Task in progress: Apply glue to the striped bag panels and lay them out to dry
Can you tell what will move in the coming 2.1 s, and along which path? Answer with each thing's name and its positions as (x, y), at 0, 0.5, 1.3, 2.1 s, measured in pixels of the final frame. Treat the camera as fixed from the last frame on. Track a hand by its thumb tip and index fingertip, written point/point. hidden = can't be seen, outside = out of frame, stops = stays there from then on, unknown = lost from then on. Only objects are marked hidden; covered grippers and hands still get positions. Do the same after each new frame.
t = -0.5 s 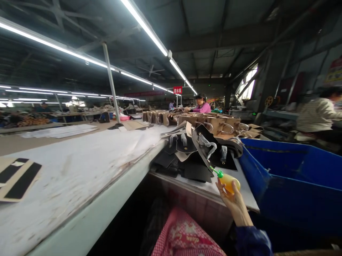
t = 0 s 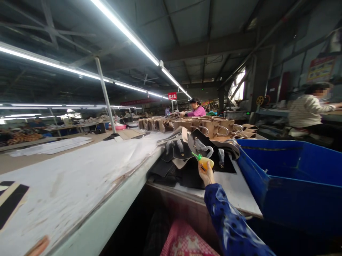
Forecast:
yellow glue bottle with green nozzle: (205, 163) (220, 155) (176, 172) (169, 200)
beige bag panel with black stripes: (201, 145) (205, 152) (138, 216) (140, 238)
right hand: (207, 158)/(203, 157) (221, 153)/(220, 153) (180, 174)/(171, 171) (170, 194)/(166, 198)

